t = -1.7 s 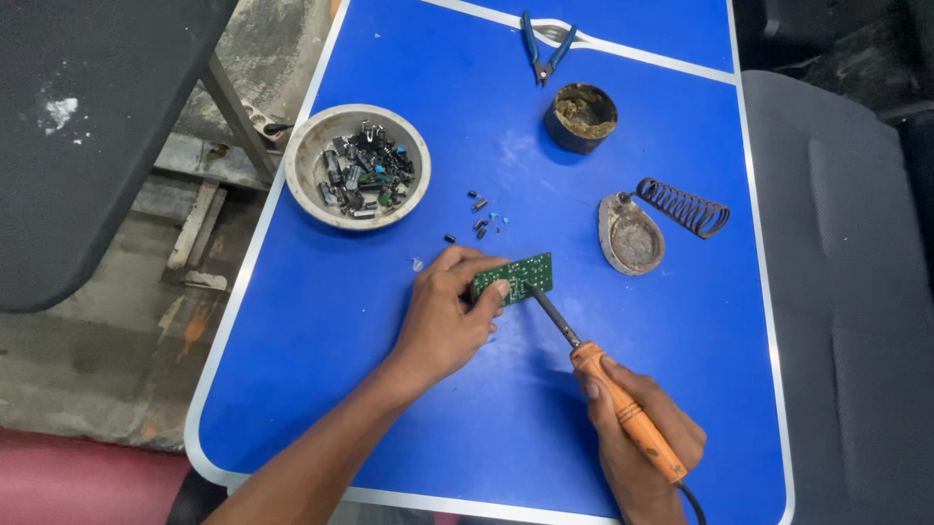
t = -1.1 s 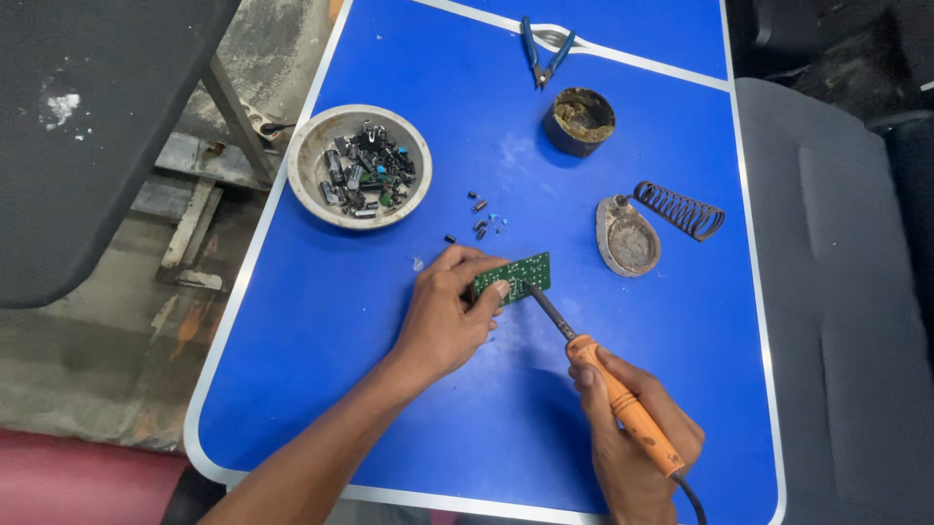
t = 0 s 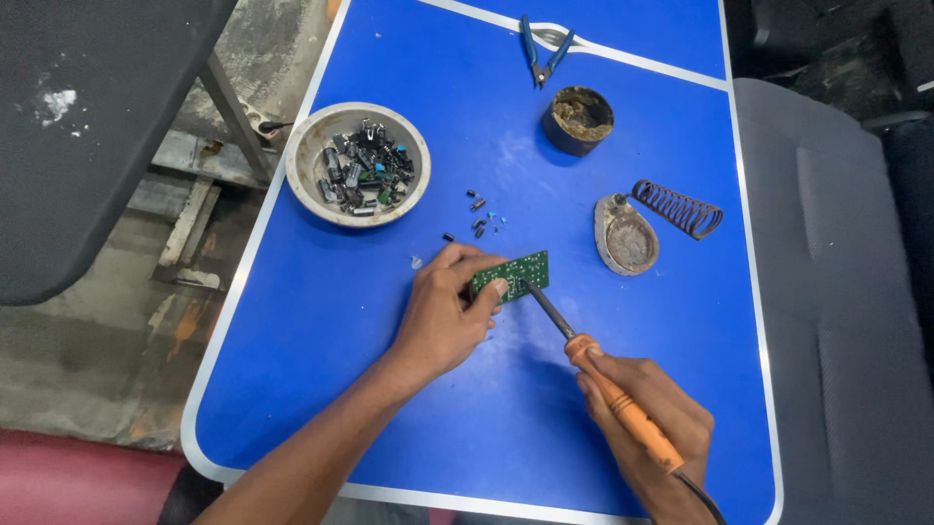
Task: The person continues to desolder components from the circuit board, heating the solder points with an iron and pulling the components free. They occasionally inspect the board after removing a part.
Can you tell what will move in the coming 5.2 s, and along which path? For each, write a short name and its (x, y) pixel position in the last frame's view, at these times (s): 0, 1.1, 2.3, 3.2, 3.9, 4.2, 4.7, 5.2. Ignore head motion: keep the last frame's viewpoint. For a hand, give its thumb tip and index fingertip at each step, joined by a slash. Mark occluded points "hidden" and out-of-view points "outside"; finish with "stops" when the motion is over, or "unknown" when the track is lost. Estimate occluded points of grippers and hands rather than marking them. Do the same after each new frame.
right hand: (582, 390)/(583, 357) (574, 389)/(577, 362) (586, 367)/(598, 351) (572, 397)/(576, 360) (591, 380)/(600, 360) (602, 380)/(609, 364) (593, 381)/(603, 365) (592, 369)/(604, 357)

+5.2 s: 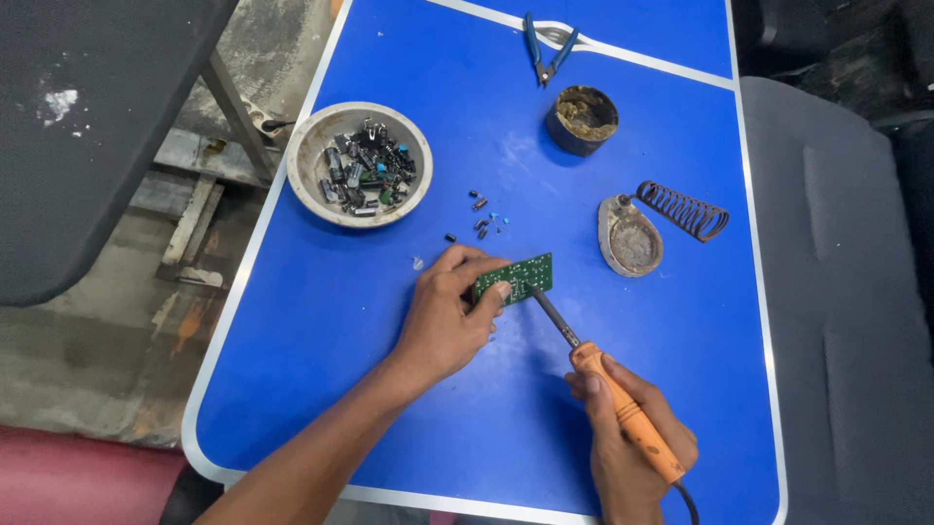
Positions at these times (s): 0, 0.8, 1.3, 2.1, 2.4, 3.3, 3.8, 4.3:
orange-handled soldering iron: (601, 378) (599, 378) (597, 381) (591, 385) (591, 385) (580, 390) (583, 388) (588, 383)
right hand: (595, 372)/(607, 360) (586, 381)/(597, 362) (590, 385)/(600, 366) (581, 391)/(591, 372) (578, 393)/(587, 372) (566, 396)/(572, 377) (570, 393)/(578, 377) (574, 385)/(586, 369)

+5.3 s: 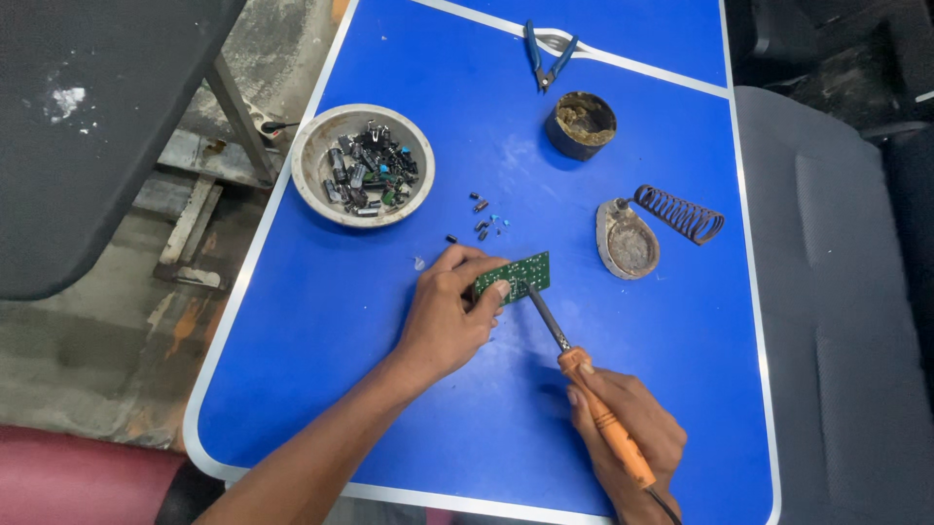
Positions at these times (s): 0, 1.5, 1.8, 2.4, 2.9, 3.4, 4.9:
orange-handled soldering iron: (588, 382) (598, 375) (602, 374) (606, 370) (606, 370) (609, 374) (600, 372)
right hand: (573, 392)/(581, 367) (584, 391)/(586, 363) (588, 387)/(592, 358) (601, 359)/(605, 348) (591, 364)/(610, 352) (598, 367)/(614, 354) (583, 377)/(598, 355)

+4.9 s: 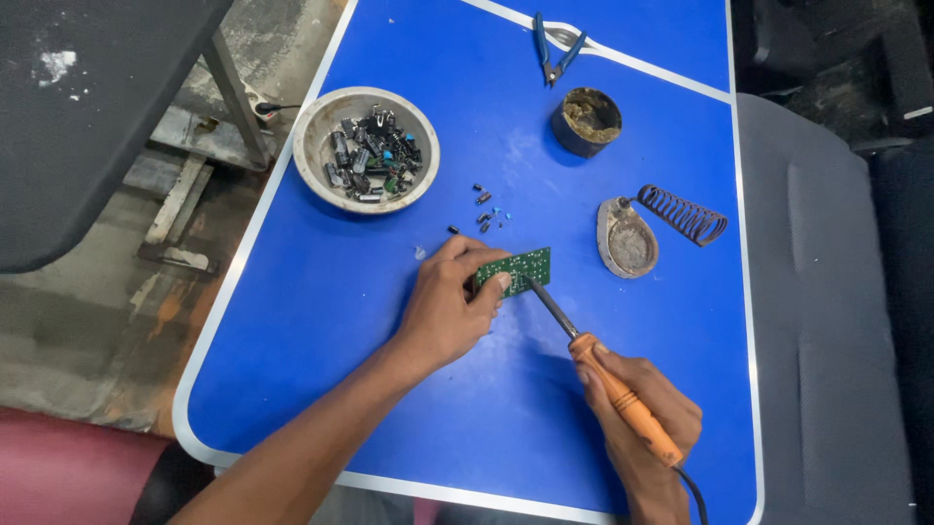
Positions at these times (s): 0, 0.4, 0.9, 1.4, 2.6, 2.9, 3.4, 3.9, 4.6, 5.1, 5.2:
orange-handled soldering iron: (600, 367) (604, 364) (606, 364) (609, 370) (603, 369) (611, 372) (610, 364) (607, 370) (596, 359) (583, 359) (610, 368)
right hand: (582, 373)/(598, 351) (592, 359)/(604, 343) (593, 356)/(604, 342) (591, 357)/(597, 343) (583, 362)/(588, 348) (584, 364)/(593, 347) (591, 350)/(592, 339) (587, 362)/(586, 345) (574, 360)/(587, 338) (587, 341)/(564, 334) (591, 357)/(586, 346)

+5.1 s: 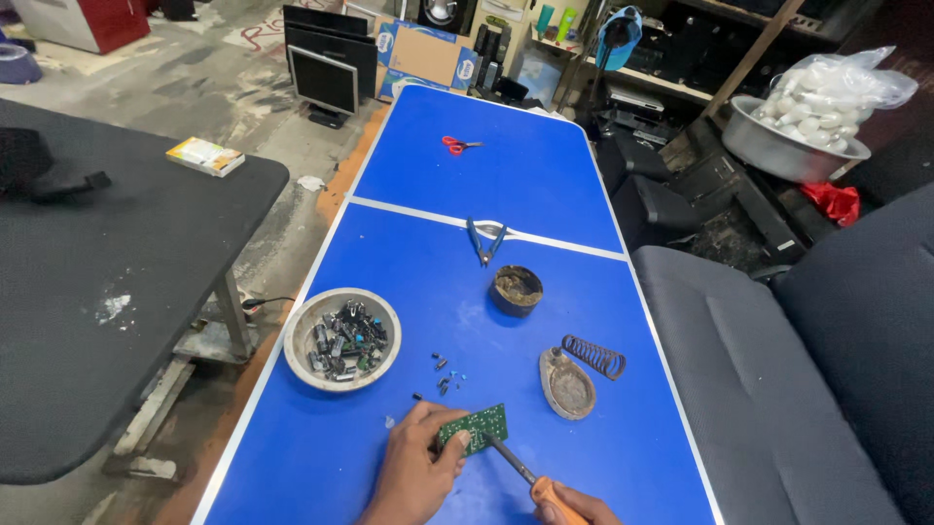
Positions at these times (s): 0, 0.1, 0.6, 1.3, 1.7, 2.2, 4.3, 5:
small green circuit board: (474, 430) (480, 426) (476, 428) (475, 426) (475, 426) (475, 426) (481, 364) (472, 402)
orange-handled soldering iron: (558, 505) (569, 503) (575, 507) (565, 505) (565, 507) (565, 507) (567, 446) (560, 478)
left hand: (464, 431)/(472, 417) (469, 429)/(473, 410) (467, 430)/(474, 415) (467, 429)/(472, 413) (467, 428)/(472, 413) (466, 429)/(473, 413) (470, 374)/(476, 353) (464, 407)/(471, 389)
right hand: (557, 485)/(535, 480) (549, 494)/(546, 485) (565, 501)/(573, 486) (555, 502)/(564, 484) (556, 503)/(564, 487) (554, 506)/(562, 487) (547, 433)/(550, 414) (544, 477)/(553, 457)

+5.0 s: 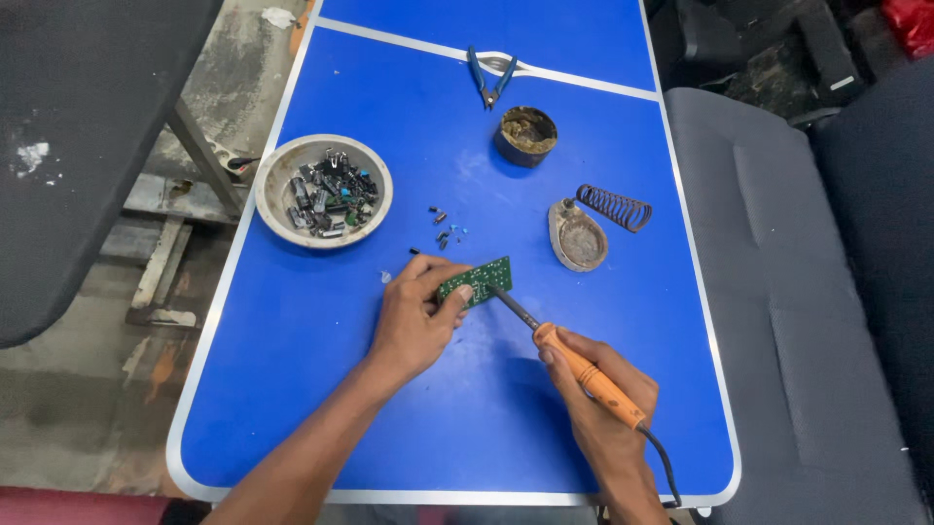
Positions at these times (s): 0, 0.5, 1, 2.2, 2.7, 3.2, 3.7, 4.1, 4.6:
small green circuit board: (476, 283) (481, 313) stops
orange-handled soldering iron: (565, 353) (568, 381) (564, 379) (563, 380) (564, 378) (576, 382) (567, 385) (563, 385) (560, 392)
left hand: (467, 287)/(474, 270) (472, 317)/(479, 300) stops
right hand: (549, 352)/(559, 334) (551, 378)/(561, 363) (548, 376)/(557, 358) (544, 383)/(548, 361) (546, 370)/(555, 357) (560, 377)/(571, 363) (554, 380)/(565, 364) (549, 383)/(561, 365) (545, 394)/(553, 371)

